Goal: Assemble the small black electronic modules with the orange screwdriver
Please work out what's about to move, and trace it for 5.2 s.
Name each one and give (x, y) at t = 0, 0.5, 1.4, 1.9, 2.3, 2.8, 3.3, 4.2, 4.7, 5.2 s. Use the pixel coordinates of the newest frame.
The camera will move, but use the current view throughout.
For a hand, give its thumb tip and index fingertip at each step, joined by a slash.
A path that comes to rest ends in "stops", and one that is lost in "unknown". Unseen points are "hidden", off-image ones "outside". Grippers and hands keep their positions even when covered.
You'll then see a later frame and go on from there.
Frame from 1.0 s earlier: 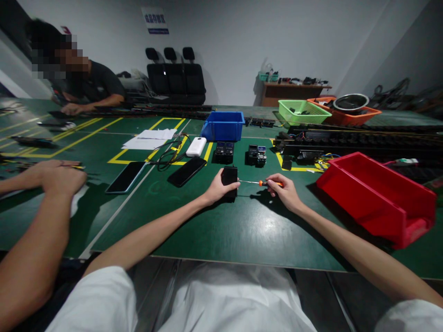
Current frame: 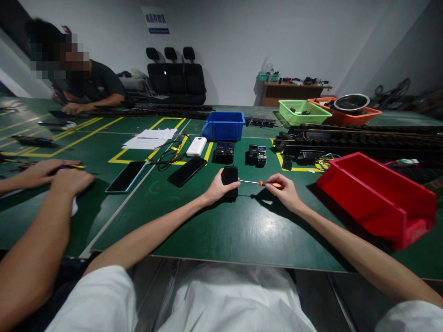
black cased module: (230, 180) (230, 180) (231, 180) (231, 180) (231, 180) (231, 180) (230, 179) (227, 178) (223, 174) (215, 163)
left hand: (240, 183)/(234, 174) (240, 183)/(234, 174) (240, 183)/(234, 174) (240, 183)/(234, 174) (240, 183)/(234, 174) (240, 183)/(233, 174) (240, 183)/(233, 174) (238, 178)/(230, 173) (230, 170)/(224, 167) (219, 157)/(215, 155)

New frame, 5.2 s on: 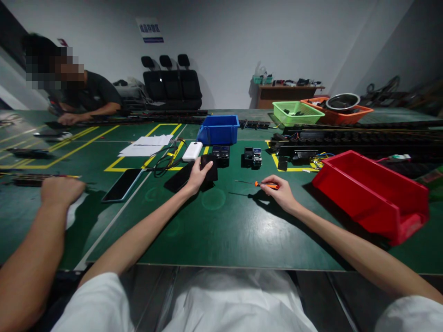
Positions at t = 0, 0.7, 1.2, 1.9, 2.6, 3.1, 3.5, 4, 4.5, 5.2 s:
orange screwdriver: (263, 184) (262, 184) (262, 185) (256, 193) stops
black cased module: (209, 168) (205, 151) (211, 154) hidden hidden hidden hidden hidden hidden hidden
black module with small display: (225, 156) (225, 156) (225, 156) (235, 156) (243, 161) (242, 155) (243, 155) (249, 157) stops
small black module: (217, 154) (217, 154) (217, 154) (217, 154) (217, 154) (217, 154) (217, 154) (217, 154) (240, 148) (239, 158)
left hand: (212, 162)/(208, 159) (210, 144)/(204, 141) (218, 146)/(213, 145) (239, 168)/(238, 148) (249, 173)/(242, 152) (249, 164)/(238, 145) (250, 163)/(239, 146) (257, 168)/(248, 148) (244, 159)/(239, 139) (233, 168)/(235, 145)
right hand: (261, 186)/(262, 185) (262, 185)/(263, 184) (261, 186)/(262, 184) (255, 196)/(255, 193) stops

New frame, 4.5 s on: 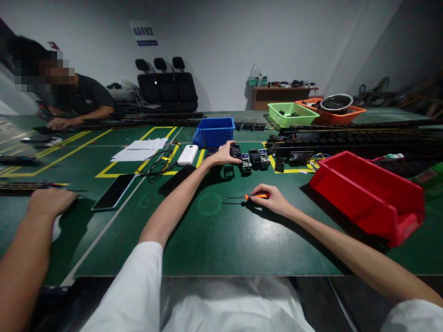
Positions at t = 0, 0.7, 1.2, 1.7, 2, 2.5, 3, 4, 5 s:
orange screwdriver: (253, 196) (254, 196) (257, 195) (256, 196) (255, 194) (253, 194) (254, 195) (252, 198) (245, 187)
black module with small display: (246, 163) (246, 163) (246, 163) (246, 163) (246, 163) (246, 163) (246, 163) (246, 163) (234, 168)
small black module: (235, 151) (236, 161) (236, 161) (236, 161) (236, 161) (236, 161) (236, 161) (236, 161) hidden
small black module: (210, 159) (210, 159) (210, 159) (222, 158) (223, 156) (224, 156) (227, 153) (230, 160) (227, 161)
left hand: (240, 162)/(235, 142) (230, 171)/(231, 147) (212, 171)/(216, 146) (222, 171)/(229, 146) (229, 169)/(225, 144) (229, 167)/(222, 147) (232, 160)/(225, 141) (228, 171)/(232, 150) (236, 184)/(241, 160)
right hand: (252, 199)/(253, 196) (253, 199)/(253, 196) (254, 198)/(254, 196) (253, 198)/(254, 196) (252, 198)/(253, 196) (252, 198)/(252, 196) (252, 198)/(253, 196) (251, 200)/(251, 197) (248, 173)/(242, 153)

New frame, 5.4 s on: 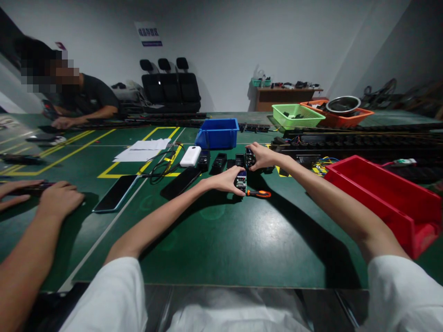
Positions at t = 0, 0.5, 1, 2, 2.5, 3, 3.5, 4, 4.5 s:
black module with exposed circuit board: (251, 158) (251, 154) (256, 152) (261, 146) (256, 155) (260, 160) (263, 159) (264, 163) (262, 164)
black cover plate: hidden hidden (249, 152) (244, 153) (240, 148) (247, 155) (250, 164) (251, 159) (245, 162)
left hand: (244, 197)/(248, 171) (250, 172)/(250, 145) (254, 167)/(254, 142) (251, 146)/(250, 156) (249, 149)/(242, 154) (250, 162)/(254, 160) (251, 163)/(252, 170) (254, 170)/(256, 164) (252, 172)/(252, 156)
right hand: (251, 170)/(245, 148) (252, 166)/(247, 145) (257, 163)/(254, 138) (258, 159)/(261, 128) (259, 166)/(251, 145) (253, 176)/(262, 144) (257, 177)/(270, 143) (256, 182)/(269, 150) (255, 181)/(266, 150)

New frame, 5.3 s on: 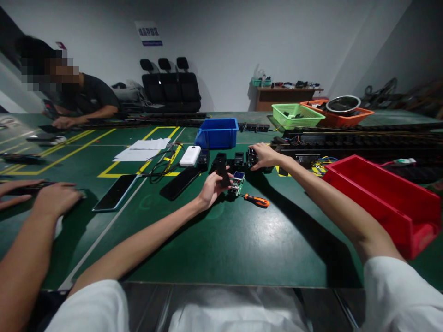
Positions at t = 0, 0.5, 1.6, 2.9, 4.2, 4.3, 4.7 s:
black module with small display: (237, 184) (237, 184) (237, 184) (263, 182) (265, 186) stops
black cover plate: (221, 169) (215, 180) (220, 183) hidden (219, 182) (219, 182) (223, 186)
left hand: (225, 178)/(230, 168) (222, 183)/(222, 177) (232, 192)/(227, 183) (267, 196)/(268, 184) (227, 177)/(226, 174) (227, 177)/(226, 174) (232, 181)/(229, 180)
right hand: (252, 170)/(249, 147) (246, 169)/(241, 148) (226, 163)/(229, 160) (264, 170)/(256, 148) (230, 171)/(227, 149) (230, 171)/(227, 150) (260, 176)/(257, 165)

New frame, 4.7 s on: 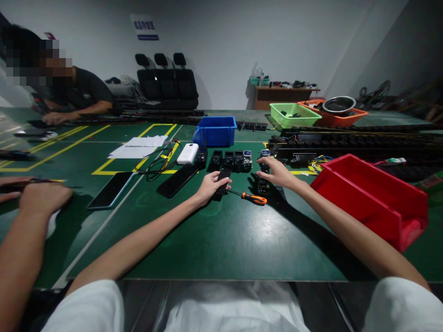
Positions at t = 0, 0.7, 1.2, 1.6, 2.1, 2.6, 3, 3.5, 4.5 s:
orange screwdriver: (251, 197) (251, 197) (251, 197) (251, 197) (251, 197) (243, 210) (247, 217) (256, 219) (282, 218)
black module with small display: (263, 184) (259, 191) (258, 188) (260, 191) (258, 192) (258, 192) (252, 189) (258, 178) (248, 188)
black cover plate: (221, 183) (232, 204) (260, 204) (279, 194) (289, 195) (295, 190) stops
left hand: (230, 178)/(227, 177) (237, 195)/(236, 187) (264, 191)/(256, 181) (271, 190)/(268, 178) (262, 209)/(266, 178) (245, 221)/(248, 203) (245, 223)/(252, 209) (252, 224)/(262, 209) (219, 171)/(221, 151)
right hand: (257, 173)/(256, 163) (261, 205)/(260, 178) (256, 217)/(254, 188) (274, 208)/(275, 179) (287, 207)/(280, 186) (266, 213)/(263, 177) (252, 203)/(252, 176) (254, 191)/(262, 168) (250, 204)/(249, 176)

